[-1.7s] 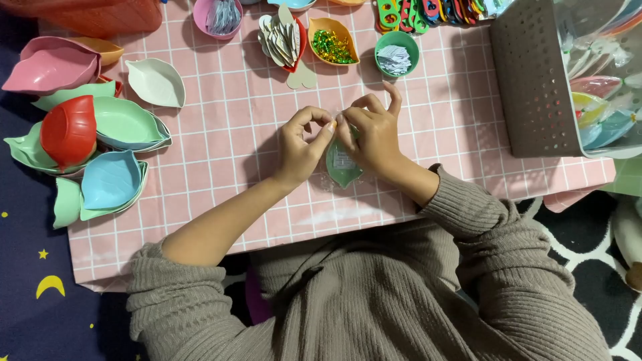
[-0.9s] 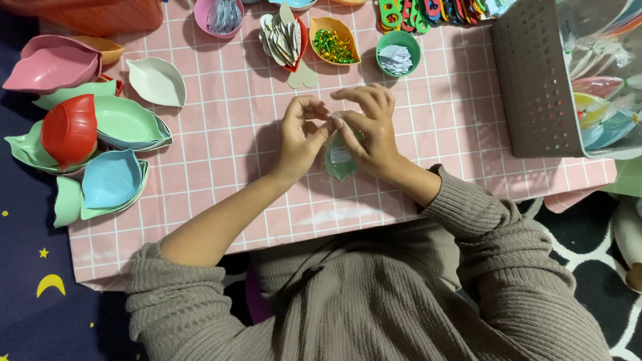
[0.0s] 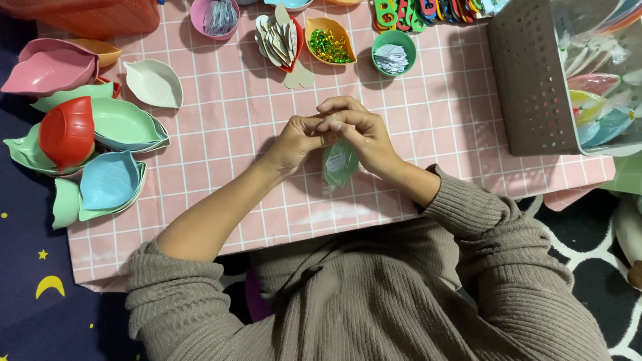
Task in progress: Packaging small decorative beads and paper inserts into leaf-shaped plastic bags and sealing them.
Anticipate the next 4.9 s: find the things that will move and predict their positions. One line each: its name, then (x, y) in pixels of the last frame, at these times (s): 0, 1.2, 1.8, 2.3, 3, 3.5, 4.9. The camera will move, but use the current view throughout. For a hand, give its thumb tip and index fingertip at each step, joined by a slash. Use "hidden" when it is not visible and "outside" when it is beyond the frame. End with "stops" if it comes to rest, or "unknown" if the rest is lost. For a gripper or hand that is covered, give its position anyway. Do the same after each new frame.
green leaf dish in clear bag: (340, 162) (323, 128) (321, 121) (319, 114) (314, 110) (311, 109) (298, 86)
shiny green-gold twist tie: hidden hidden hidden (314, 47) (291, 72) (288, 76) (275, 77)
left hand: (344, 139)/(343, 134) (304, 103)/(308, 99) (300, 99)/(302, 94) (298, 94)/(295, 88) (294, 89)/(290, 80) (287, 85)/(285, 78) (281, 82)/(274, 75)
right hand: (330, 124)/(319, 129) (339, 35)/(333, 41) (331, 33)/(332, 32) (327, 48)/(312, 44) (293, 77)/(288, 59) (308, 68)/(290, 55) (285, 62)/(278, 39)

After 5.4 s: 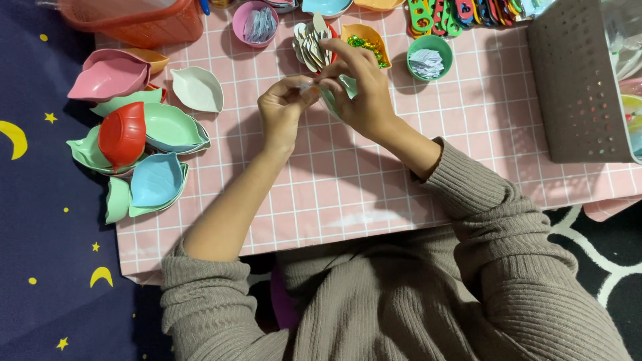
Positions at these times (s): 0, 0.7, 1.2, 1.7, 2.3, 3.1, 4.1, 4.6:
green leaf dish in clear bag: (338, 96) (343, 111) (340, 103) (334, 104) (345, 119) (336, 137) (336, 114) (333, 119)
left hand: (317, 88)/(310, 84) (323, 91)/(317, 85) (321, 93)/(315, 87) (307, 86)/(285, 76) (322, 90)/(308, 81) (329, 105)/(311, 81) (313, 90)/(297, 78) (322, 97)/(323, 85)
right hand: (323, 74)/(325, 46) (327, 72)/(349, 31) (331, 75)/(330, 49) (326, 89)/(317, 66) (322, 92)/(328, 88) (325, 108)/(329, 104) (323, 82)/(327, 79) (325, 92)/(330, 89)

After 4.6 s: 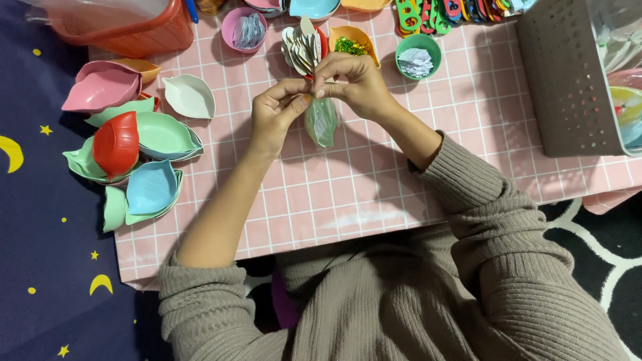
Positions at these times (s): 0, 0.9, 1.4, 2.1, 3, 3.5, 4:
green leaf dish in clear bag: (321, 120) (331, 129) (329, 120) (326, 129) (329, 141) (333, 129) (330, 125)
left hand: (310, 99)/(310, 87) (311, 105)/(309, 102) (308, 97)/(309, 97) (301, 93)/(301, 98) (304, 100)/(293, 94) (298, 88)/(284, 78) (300, 92)/(292, 73)
right hand: (311, 95)/(316, 91) (330, 104)/(310, 97) (323, 93)/(311, 87) (310, 104)/(302, 77) (306, 112)/(304, 91) (311, 103)/(299, 87) (312, 99)/(309, 73)

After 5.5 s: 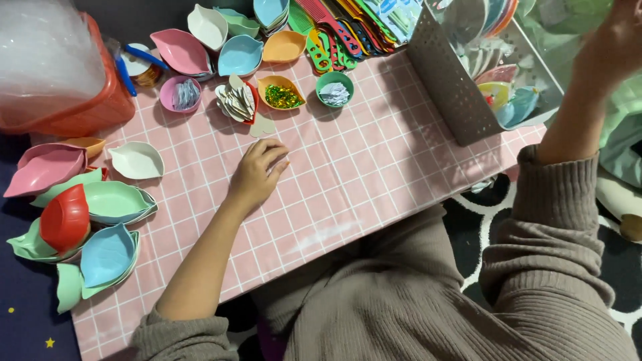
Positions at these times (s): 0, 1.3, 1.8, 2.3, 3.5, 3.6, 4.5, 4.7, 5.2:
clear plastic bag: hidden hidden hidden hidden hidden hidden (309, 181) (317, 185) (325, 188)
left hand: (287, 162)/(288, 152) (287, 160)/(290, 150) (288, 165)/(289, 152) (211, 140)/(208, 126) outside unknown
right hand: outside (536, 25)/(543, 7) (368, 151)/(362, 135) (295, 177)/(284, 152) (297, 177)/(279, 157) (296, 177)/(279, 156) (303, 149)/(290, 155) (305, 170)/(295, 166) (313, 152)/(319, 154)

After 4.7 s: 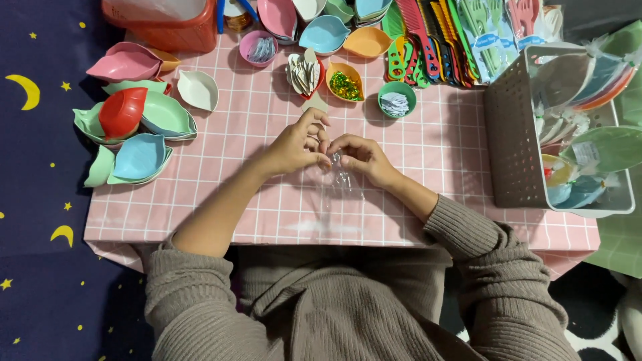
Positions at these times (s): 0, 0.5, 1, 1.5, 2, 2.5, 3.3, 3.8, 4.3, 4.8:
white leaf dish: (198, 89) (198, 89) (192, 85) (262, 102) (263, 106) (312, 121) (333, 138) (338, 132) stops
clear plastic bag: (341, 180) (347, 186) (337, 181) (337, 182) (336, 186) (326, 190) (338, 178) (338, 170) (334, 172) (332, 175)
left hand: (332, 165)/(330, 124) (331, 167)/(332, 163) (231, 97)/(219, 86) (273, 102)/(269, 101) (250, 103)/(242, 111) (293, 110)/(286, 119) (321, 124)/(315, 132) (336, 158)/(331, 123) (330, 151)/(334, 124) (330, 152)/(336, 126)
right hand: (336, 161)/(328, 154) (351, 149)/(355, 153) (352, 146)/(352, 149) (350, 147)/(350, 151) (347, 150)/(348, 155) (340, 161)/(339, 168) (348, 142)/(343, 142) (353, 130)/(348, 120) (406, 96)/(398, 84) (394, 99)/(392, 89)

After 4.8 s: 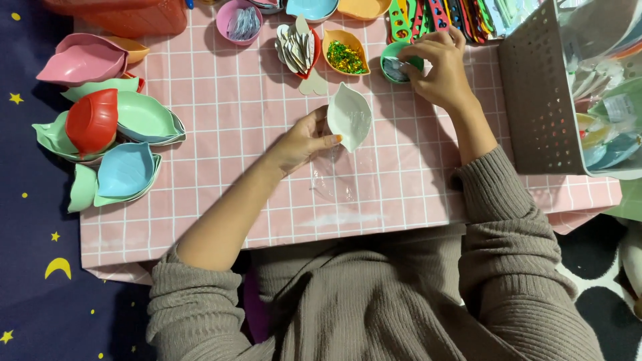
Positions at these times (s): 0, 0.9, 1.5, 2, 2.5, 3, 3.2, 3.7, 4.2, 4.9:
white leaf dish: (349, 116) (350, 117) (350, 117) (352, 119) (353, 124) (350, 122) (352, 121) (344, 131) (341, 143) (343, 150)
small white paper label: hidden hidden hidden (382, 82) (351, 117) (347, 123) (350, 123) (346, 131) (343, 146) (342, 152)
left hand: (339, 140)/(341, 108) (340, 140)/(342, 108) (340, 140)/(342, 108) (342, 142)/(344, 110) (348, 149)/(347, 112) (347, 145)/(346, 111) (345, 145)/(344, 114) (344, 145)/(342, 112) (344, 138)/(342, 103) (333, 117)/(329, 120)
right hand: (402, 69)/(400, 58) (406, 66)/(397, 53) (434, 49)/(419, 44) (389, 79)/(394, 60) (356, 102)/(353, 100) (358, 104)/(351, 103) (362, 93)/(352, 82) (353, 112)/(343, 90) (344, 121)/(337, 109) (341, 127)/(340, 121)

